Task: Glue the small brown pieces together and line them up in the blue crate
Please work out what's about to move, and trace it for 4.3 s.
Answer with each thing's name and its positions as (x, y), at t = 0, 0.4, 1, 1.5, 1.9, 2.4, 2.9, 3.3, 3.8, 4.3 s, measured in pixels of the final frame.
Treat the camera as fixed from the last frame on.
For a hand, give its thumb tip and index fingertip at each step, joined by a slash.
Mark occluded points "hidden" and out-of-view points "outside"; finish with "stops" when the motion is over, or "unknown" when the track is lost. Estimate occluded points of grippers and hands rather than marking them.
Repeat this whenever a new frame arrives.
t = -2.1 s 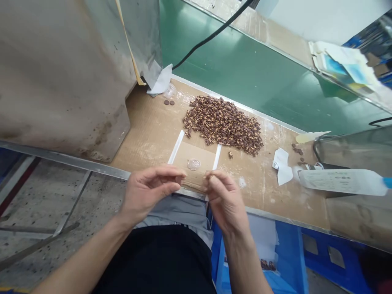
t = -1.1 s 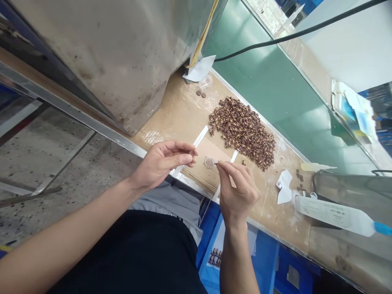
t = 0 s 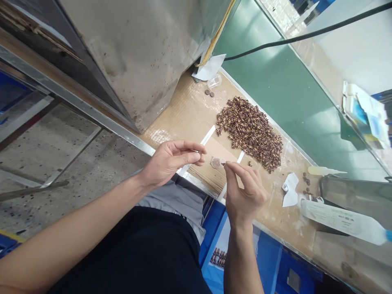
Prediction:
small brown and gold figurine: (223, 164) (224, 162) (244, 165) (237, 176) (233, 175) (232, 174) (228, 175) (232, 175) (232, 175) (238, 182)
small brown round base: (202, 157) (201, 155) (213, 163) (223, 172) (227, 173) (229, 173) (227, 173) (229, 173) (231, 173) (232, 181)
left hand: (204, 156)/(205, 151) (204, 155)/(205, 151) (214, 162)/(215, 159) (227, 168)/(220, 172) (232, 170)/(225, 171) (233, 169)/(226, 171) (233, 171)/(224, 171) (236, 170)/(226, 171) (240, 172)/(226, 171) (223, 175)/(226, 187)
right hand: (229, 165)/(225, 164) (231, 164)/(227, 163) (247, 170)/(248, 167) (239, 177)/(244, 174) (237, 174)/(242, 171) (236, 175)/(239, 172) (232, 178)/(238, 177) (232, 178)/(241, 177) (232, 178)/(241, 176) (239, 183)/(246, 184)

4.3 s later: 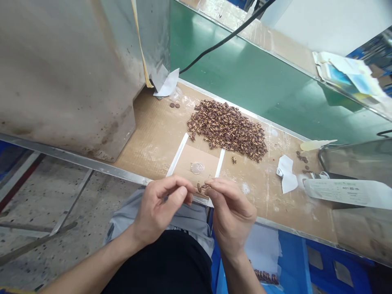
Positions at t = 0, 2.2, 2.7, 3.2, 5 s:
small brown and gold figurine: (205, 187) (263, 266) (257, 264) (259, 263) hidden
right hand: (208, 187)/(210, 188) (256, 249)/(259, 251) (251, 254)/(254, 253) (257, 249)/(259, 255) unknown

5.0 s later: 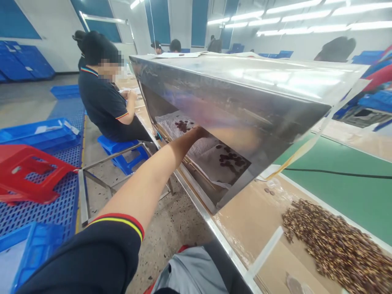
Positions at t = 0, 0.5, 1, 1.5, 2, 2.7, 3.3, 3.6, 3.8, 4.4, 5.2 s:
small brown and gold figurine: hidden hidden outside outside outside outside outside outside outside outside (313, 290)

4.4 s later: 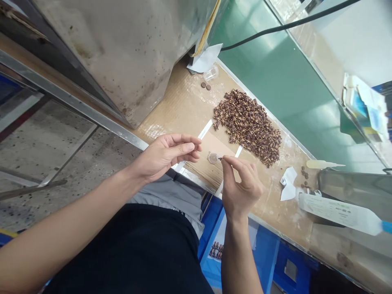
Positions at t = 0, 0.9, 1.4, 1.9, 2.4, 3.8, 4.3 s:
small brown and gold figurine: (220, 158) (221, 157) (241, 167) (229, 169) (225, 170) (223, 172) (223, 173)
small brown round base: hidden hidden (212, 164) (216, 170) (218, 170) (220, 170) (221, 171)
left hand: (200, 146)/(201, 143) (199, 148)/(200, 145) (215, 163)/(214, 162) (219, 167)/(217, 168) (223, 168)/(216, 171) (227, 168)/(220, 170) (228, 168)/(219, 171)
right hand: (226, 160)/(223, 159) (227, 159)/(224, 158) (245, 169)/(248, 167) (231, 173)/(236, 170) (229, 171)/(234, 168) (226, 174)/(230, 173) (226, 176)/(231, 175)

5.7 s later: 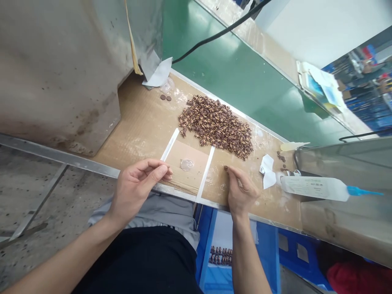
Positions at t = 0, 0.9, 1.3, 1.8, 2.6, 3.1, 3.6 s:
small brown and gold figurine: (226, 168) (223, 211) (240, 224) (249, 228) (243, 252) stops
small brown round base: hidden (217, 211) (232, 224) (241, 226) hidden hidden hidden
left hand: (169, 166)/(169, 170) (218, 215)/(217, 226) (225, 228)/(239, 236) (233, 230)/(248, 238) (201, 214)/(206, 215) (208, 215)/(209, 215) (211, 215)/(211, 219)
right hand: (232, 171)/(230, 168) (223, 210)/(231, 211) (242, 226)/(251, 229) (248, 230)/(260, 233) (238, 243)/(240, 244) stops

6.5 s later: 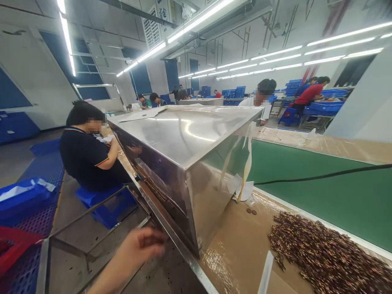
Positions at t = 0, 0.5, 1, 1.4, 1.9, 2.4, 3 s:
left hand: (171, 248)/(171, 242) outside outside outside outside outside outside

